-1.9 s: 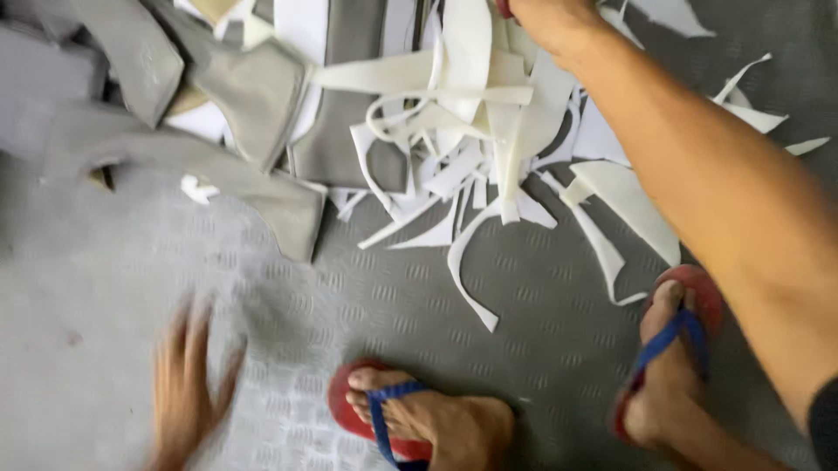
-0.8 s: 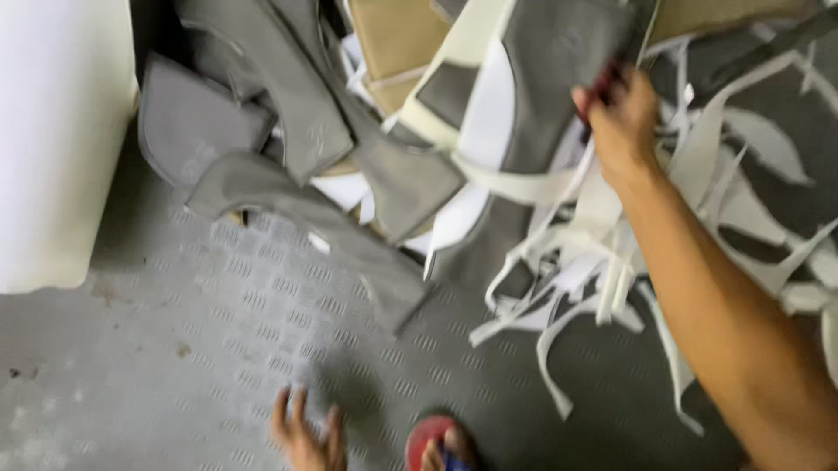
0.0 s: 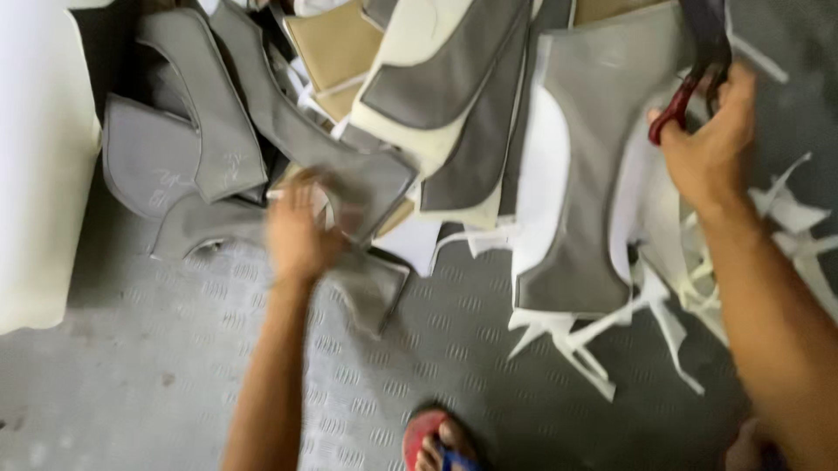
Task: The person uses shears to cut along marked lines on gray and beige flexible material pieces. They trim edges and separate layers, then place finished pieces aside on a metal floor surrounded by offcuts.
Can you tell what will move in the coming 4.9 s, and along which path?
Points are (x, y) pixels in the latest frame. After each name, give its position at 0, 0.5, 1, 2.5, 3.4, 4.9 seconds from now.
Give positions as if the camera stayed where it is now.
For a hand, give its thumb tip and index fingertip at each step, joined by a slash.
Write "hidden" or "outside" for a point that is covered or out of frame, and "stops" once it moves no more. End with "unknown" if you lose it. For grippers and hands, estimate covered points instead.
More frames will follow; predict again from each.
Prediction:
red-handled shears: (698, 68) (602, 224) (544, 206) (572, 206) (570, 163) (533, 237)
gray hourglass panel with white back: (301, 131) (149, 158) (142, 158) (153, 165) stops
beige leaf-shaped panel with chalk marks: hidden hidden hidden hidden (506, 70) (443, 162)
bunch of white foam offcuts: (694, 242) (690, 183) stops
left hand: (344, 211)/(329, 178) (121, 240)/(96, 228) (188, 253)/(122, 269) (326, 126)/(317, 98) (527, 196)/(533, 179) (455, 219)/(447, 198)
right hand: (661, 117)/(725, 71) (585, 253)/(591, 219) (529, 251)/(534, 221) (551, 251)/(562, 217) (563, 151)/(547, 134) (519, 290)/(528, 277)

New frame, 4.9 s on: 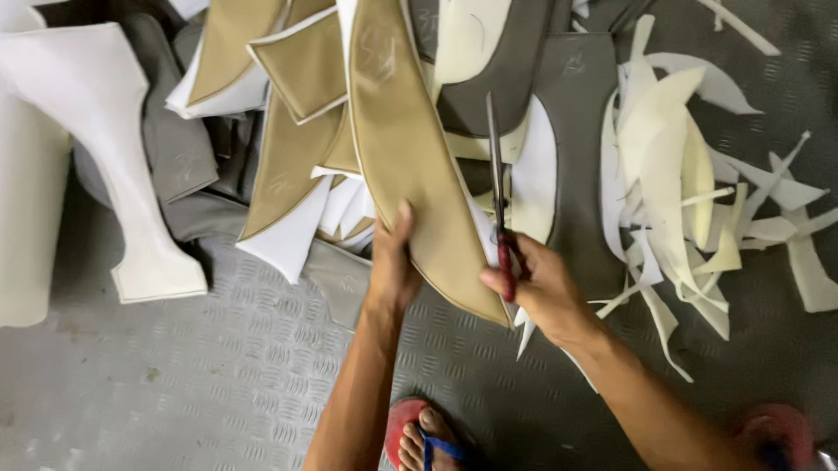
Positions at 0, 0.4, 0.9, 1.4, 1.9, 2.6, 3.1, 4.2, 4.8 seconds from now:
red-handled shears: (501, 225) (480, 286) (489, 268) (487, 269) (490, 265) (493, 250) (485, 256) (549, 187) (482, 213)
beige leaf-shaped panel with chalk marks: (409, 150) (323, 94) (350, 106) (368, 108) (390, 124) (425, 157) (421, 175) (459, 242) (395, 185)
left hand: (420, 208)/(415, 187) (335, 120)/(314, 81) (383, 136)/(373, 109) (408, 152)/(402, 131) (428, 189)/(425, 168) (441, 220)/(432, 193) (437, 236)/(428, 209) (404, 347)/(427, 306) (395, 168)/(378, 130)
right hand: (486, 279)/(498, 265) (506, 343)/(464, 295) (514, 338)/(471, 285) (495, 330)/(472, 290) (491, 314)/(474, 285) (507, 281)/(482, 280) (510, 291)/(479, 293) (532, 184)/(523, 167) (485, 288)/(465, 239)

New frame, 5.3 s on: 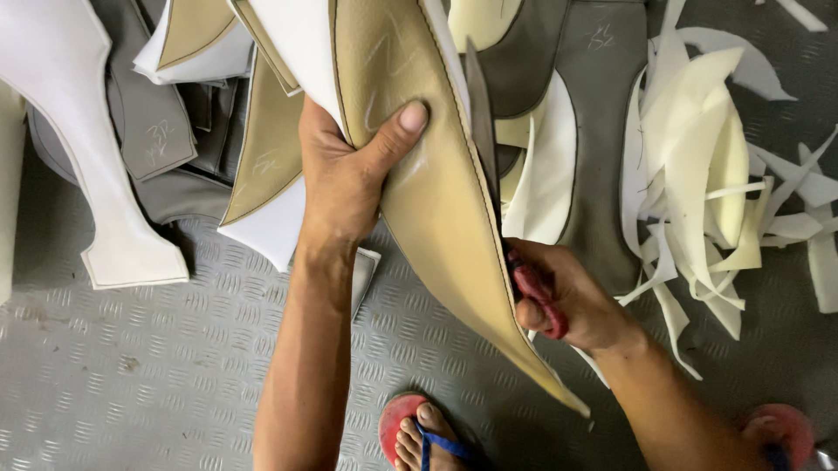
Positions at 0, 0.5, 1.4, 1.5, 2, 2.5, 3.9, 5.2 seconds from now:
red-handled shears: (500, 229) (501, 220) (516, 185) (517, 179) (515, 178) (589, 138) (493, 319) (507, 282)
beige leaf-shaped panel with chalk marks: (432, 190) (437, 193) (458, 226) (456, 230) (459, 224) (373, 253) (238, 40) (342, 79)
left hand: (421, 110)/(393, 57) (440, 151)/(419, 87) (474, 211)/(466, 141) (470, 206)/(464, 139) (474, 208)/(467, 143) (440, 279)/(443, 223) (296, 53)/(253, 30) (355, 80)/(328, 59)
right hand: (525, 317)/(477, 270) (518, 305)/(476, 259) (518, 265)/(490, 228) (521, 265)/(490, 224) (519, 250)/(493, 222) (575, 237)/(540, 179) (504, 391)/(470, 323) (512, 354)/(487, 307)

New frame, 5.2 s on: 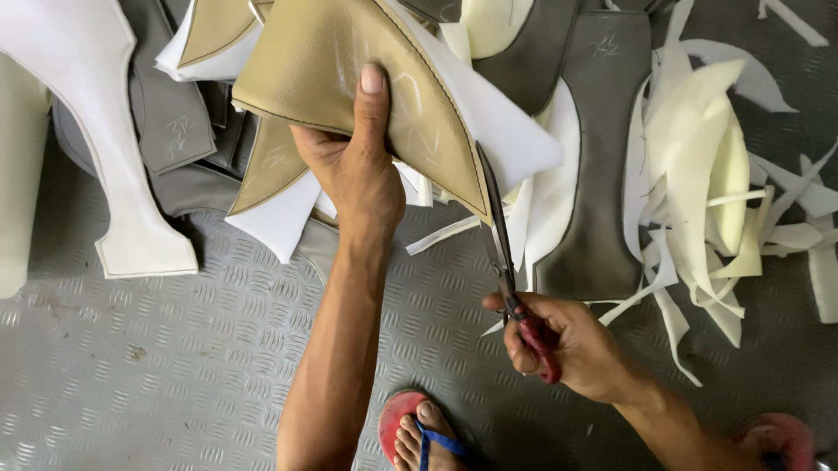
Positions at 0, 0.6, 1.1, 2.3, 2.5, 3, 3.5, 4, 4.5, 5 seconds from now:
red-handled shears: (508, 281) (518, 286) (521, 308) (500, 288) (502, 285) (502, 275) (509, 265) (498, 269) (513, 245) (519, 231)
beige leaf-shaped panel with chalk marks: (354, 79) (368, 97) (378, 152) (385, 163) (396, 165) (413, 141) (430, 159) (421, 124) (454, 144) (462, 155)
left hand: (366, 80)/(341, 60) (402, 111)/(381, 89) (347, 160)/(370, 136) (411, 207)/(407, 178) (425, 220)/(423, 190) (425, 203)/(413, 163) (447, 223)/(436, 174) (418, 186)/(413, 140) (453, 203)/(435, 136) (448, 232)/(442, 160)
right hand: (511, 352)/(488, 306) (523, 355)/(497, 312) (530, 349)/(501, 329) (522, 349)/(518, 344) (532, 347)/(513, 340) (525, 344)/(495, 319) (537, 333)/(505, 323) (521, 346)/(480, 315) (535, 317)/(492, 294) (548, 307)/(491, 275)

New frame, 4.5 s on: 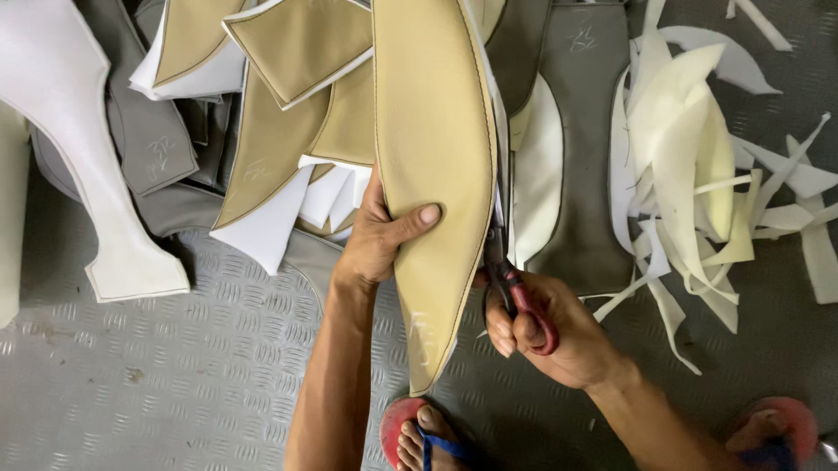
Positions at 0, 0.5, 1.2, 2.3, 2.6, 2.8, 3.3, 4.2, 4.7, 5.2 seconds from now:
red-handled shears: (499, 249) (504, 235) (519, 216) (541, 208) (536, 207) (535, 206) (562, 201) (544, 244) (538, 246) (517, 241)
beige leaf-shaped panel with chalk marks: (435, 150) (443, 161) (441, 194) (436, 254) (431, 254) (431, 254) (355, 218) (80, 113) stops
beige leaf-shaped panel with foam backing: (192, 37) (192, 37) (192, 37) (192, 37) (192, 37) (192, 37) (192, 37) (192, 37) outside (315, 27)
beige four-sided panel: (299, 46) (299, 46) (299, 46) (299, 46) (299, 46) (299, 46) (299, 46) (350, 93) (366, 31) (366, 31)
left hand: (437, 210)/(416, 143) (434, 239)/(425, 166) (418, 273)/(427, 197) (396, 325)/(426, 263) (391, 326)/(423, 264) (393, 326)/(424, 270) (303, 299)/(319, 256) (373, 128)/(380, 97) (157, 44)/(159, 44) (360, 229)/(370, 215)
right hand: (523, 322)/(482, 299) (535, 311)/(480, 280) (568, 296)/(498, 266) (590, 295)/(519, 262) (577, 291)/(520, 261) (573, 289)/(522, 260) (573, 281)/(537, 247) (555, 303)/(520, 274) (540, 302)/(516, 281) (513, 290)/(499, 270)

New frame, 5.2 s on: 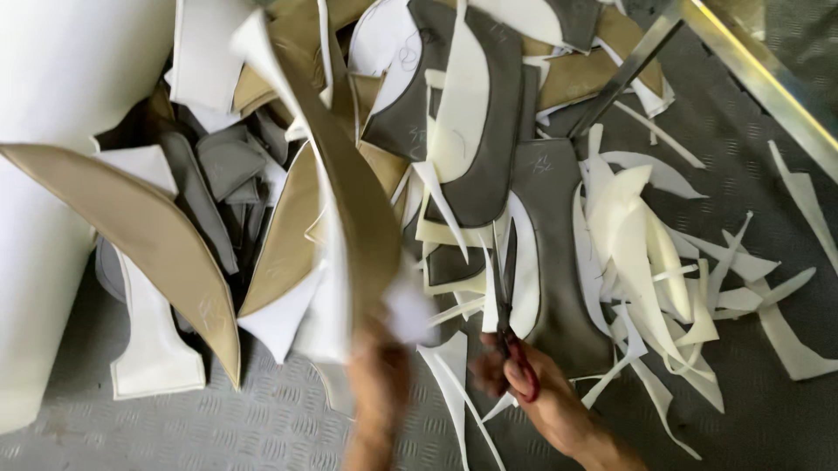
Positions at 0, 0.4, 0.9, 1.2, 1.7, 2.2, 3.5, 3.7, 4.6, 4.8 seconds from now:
red-handled shears: (505, 327) (511, 302) (524, 311) (512, 374) (541, 359) (545, 363) (534, 359) (531, 363) (514, 371) (513, 370)
beige leaf-shaped panel with foam backing: (347, 183) (428, 294) (369, 236) (342, 208) (423, 211) (430, 213) (433, 243) (432, 250) (388, 258) (401, 276)
left hand: (369, 320)/(378, 307) (438, 414)/(463, 372) (392, 265)/(373, 231) (368, 210)/(352, 184) (440, 213)/(428, 199) (443, 217)/(431, 200) (459, 262)/(454, 240) (464, 273)/(459, 250) (415, 291)/(413, 264) (413, 293)/(408, 262)
right hand: (506, 372)/(493, 354) (501, 360)/(510, 346) (522, 388)/(501, 332) (549, 451)/(489, 376) (573, 446)/(512, 366) (583, 459)/(519, 375) (568, 446)/(509, 392) (575, 446)/(513, 397) (571, 435)/(517, 418) (566, 440)/(516, 418)

